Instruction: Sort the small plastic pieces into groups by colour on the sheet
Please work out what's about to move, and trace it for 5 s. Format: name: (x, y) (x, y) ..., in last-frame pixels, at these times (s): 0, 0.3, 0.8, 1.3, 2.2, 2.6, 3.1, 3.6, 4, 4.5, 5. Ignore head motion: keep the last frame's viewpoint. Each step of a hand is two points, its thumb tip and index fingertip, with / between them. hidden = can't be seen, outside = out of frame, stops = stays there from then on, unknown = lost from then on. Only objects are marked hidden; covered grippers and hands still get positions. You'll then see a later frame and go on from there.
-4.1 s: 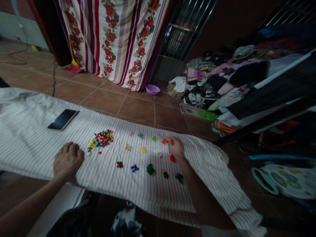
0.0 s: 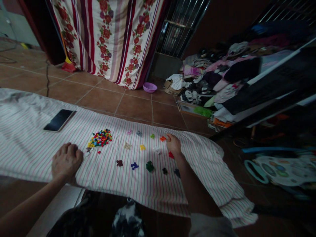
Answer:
small orange plastic piece: hidden hidden hidden hidden hidden hidden hidden hidden (111, 139) (116, 139) (148, 140)
pile of mixed-colour plastic pieces: (101, 138) (101, 138) (101, 138) (101, 138) (101, 138) (108, 137) (106, 138) stops
left hand: (78, 150)/(77, 147) (78, 151)/(77, 147) (78, 150)/(77, 147) (78, 151)/(77, 145) (95, 153)/(89, 139) (112, 140)/(111, 131) (107, 148)/(107, 137) (106, 149)/(105, 138) (106, 149)/(107, 138) (106, 149)/(102, 138) (105, 148)/(101, 137)
right hand: (169, 139)/(165, 135) (167, 140)/(162, 137) (161, 139)/(156, 136) (122, 143)/(117, 142) (114, 140)/(111, 137) (117, 139)/(114, 136) (116, 139)/(113, 137) (113, 140)/(111, 138) (112, 139)/(110, 139) (117, 141)/(115, 140) (148, 143)/(146, 141)

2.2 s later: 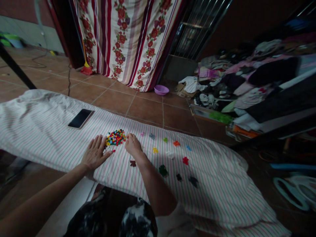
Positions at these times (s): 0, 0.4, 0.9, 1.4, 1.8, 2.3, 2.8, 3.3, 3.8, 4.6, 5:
small orange plastic piece: hidden hidden hidden hidden (125, 139) (130, 140) (161, 144) (181, 146) (179, 145) hidden hidden
pile of mixed-colour plastic pieces: (116, 138) (122, 137) (121, 138) stops
left hand: (111, 152)/(105, 138) (126, 141)/(125, 131) (121, 147)/(121, 138) (120, 149)/(119, 138) (121, 148)/(121, 138) (121, 148)/(117, 137) (120, 147)/(116, 137) (120, 149)/(120, 138) (120, 149)/(119, 137) stops
right hand: (128, 141)/(125, 137) (130, 140)/(127, 137) (129, 140)/(127, 138) (127, 141)/(125, 139) (126, 140)/(124, 139) (131, 142)/(129, 141) (162, 147)/(159, 144) (182, 148)/(180, 147) (180, 147)/(178, 145) (158, 140)/(155, 138) (133, 138)/(129, 136)

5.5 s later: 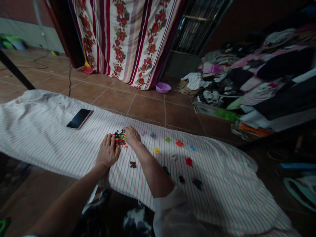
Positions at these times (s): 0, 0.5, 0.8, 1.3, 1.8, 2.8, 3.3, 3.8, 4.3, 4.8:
small dark grey plastic piece: hidden (125, 131) (126, 131) (129, 133) (152, 146) (202, 186) (200, 186) hidden hidden hidden
right hand: (127, 132)/(122, 130) (127, 132)/(124, 132) (128, 132)/(125, 130) (128, 136)/(128, 132) (153, 150)/(151, 146) (205, 189)/(205, 182) (203, 190)/(201, 182) (204, 191)/(202, 183) (209, 190)/(207, 183) (142, 153)/(137, 150)

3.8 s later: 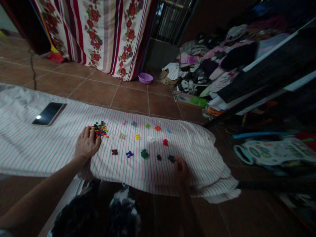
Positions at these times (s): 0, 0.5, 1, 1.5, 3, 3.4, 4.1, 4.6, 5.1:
small dark grey plastic piece: hidden hidden hidden hidden (112, 136) (120, 142) (168, 156) (172, 158) (172, 158)
right hand: (177, 162)/(176, 157) (179, 161)/(179, 156) (122, 139)/(118, 138) (107, 131)/(103, 131) (113, 138)/(111, 137) (122, 143)/(119, 142) (170, 158)/(168, 156) (174, 160)/(173, 158) (174, 160)/(173, 158)

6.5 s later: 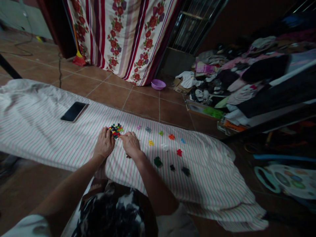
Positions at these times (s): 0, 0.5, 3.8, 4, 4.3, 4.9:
right hand: (122, 138)/(118, 138) (120, 136)/(118, 135) (190, 174)/(187, 172) (190, 175)/(186, 171) (189, 176)/(186, 169) (185, 174)/(188, 170)

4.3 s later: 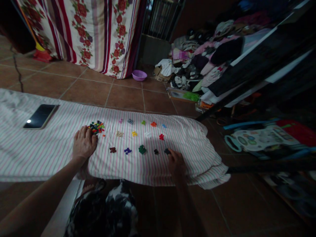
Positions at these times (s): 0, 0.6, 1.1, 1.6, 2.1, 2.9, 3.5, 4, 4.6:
small dark grey plastic piece: hidden hidden hidden hidden hidden (98, 129) (102, 137) (145, 151) (165, 153)
right hand: (170, 155)/(168, 150) (167, 155)/(170, 150) (169, 153)/(169, 149) (124, 143)/(119, 141) (100, 133)/(97, 132) (100, 131)/(98, 131) (105, 141)/(101, 139) (146, 153)/(145, 150) (166, 156)/(165, 153)

